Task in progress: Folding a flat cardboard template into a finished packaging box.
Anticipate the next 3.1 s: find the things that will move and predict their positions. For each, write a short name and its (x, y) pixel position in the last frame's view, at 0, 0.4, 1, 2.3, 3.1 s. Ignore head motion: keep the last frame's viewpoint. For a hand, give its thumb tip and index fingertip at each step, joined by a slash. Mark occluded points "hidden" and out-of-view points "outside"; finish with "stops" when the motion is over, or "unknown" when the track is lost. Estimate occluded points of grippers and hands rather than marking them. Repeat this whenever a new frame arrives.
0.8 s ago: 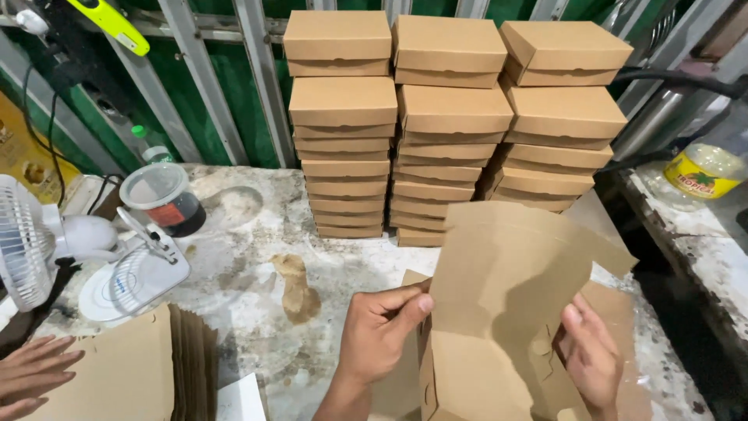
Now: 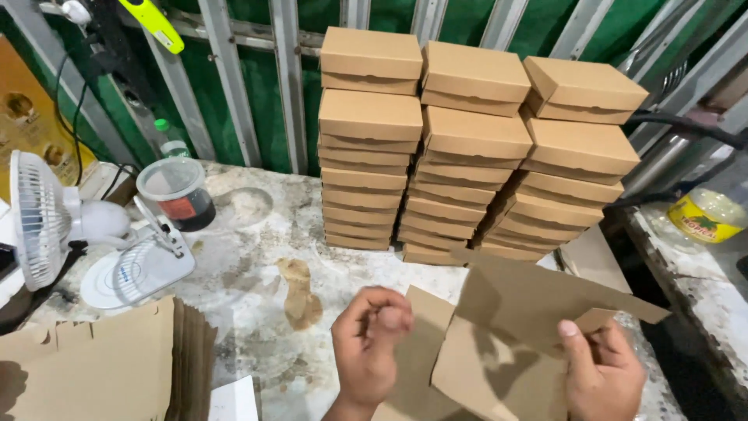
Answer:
partly folded brown cardboard box: (526, 333) (569, 346) (574, 342) (482, 352) (479, 370)
left hand: (396, 306)/(406, 309) (287, 282)/(351, 316) (280, 280)/(342, 319) (483, 313)/(482, 322) (475, 332)/(477, 344)
right hand: (567, 326)/(573, 328) (635, 342)/(651, 324) (632, 344)/(645, 320) (503, 342)/(519, 312) (512, 338)/(506, 336)

